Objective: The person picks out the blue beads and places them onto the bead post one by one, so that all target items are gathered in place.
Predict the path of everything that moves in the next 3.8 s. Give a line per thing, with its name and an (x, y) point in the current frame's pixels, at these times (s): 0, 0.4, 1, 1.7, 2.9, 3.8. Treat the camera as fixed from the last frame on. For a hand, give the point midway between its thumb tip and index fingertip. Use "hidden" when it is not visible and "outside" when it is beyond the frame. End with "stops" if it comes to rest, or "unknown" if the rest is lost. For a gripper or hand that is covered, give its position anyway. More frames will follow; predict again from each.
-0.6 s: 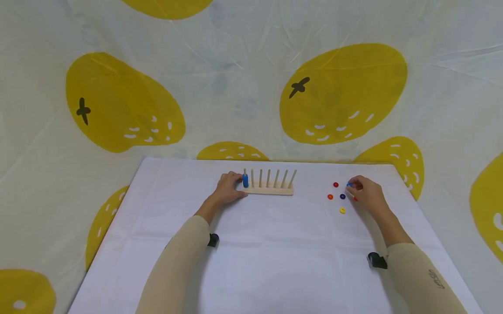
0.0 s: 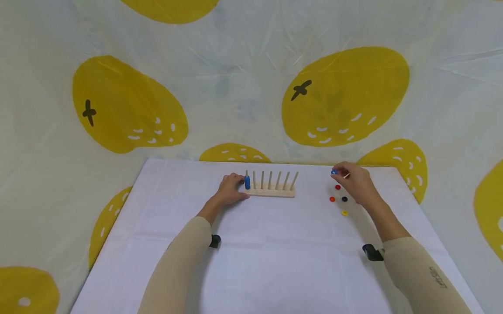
blue bead: (334, 172) (316, 162) (279, 160) (253, 167) (247, 171) (247, 175)
right hand: (339, 175) (320, 165) (282, 163) (257, 169) (250, 173) (256, 170)

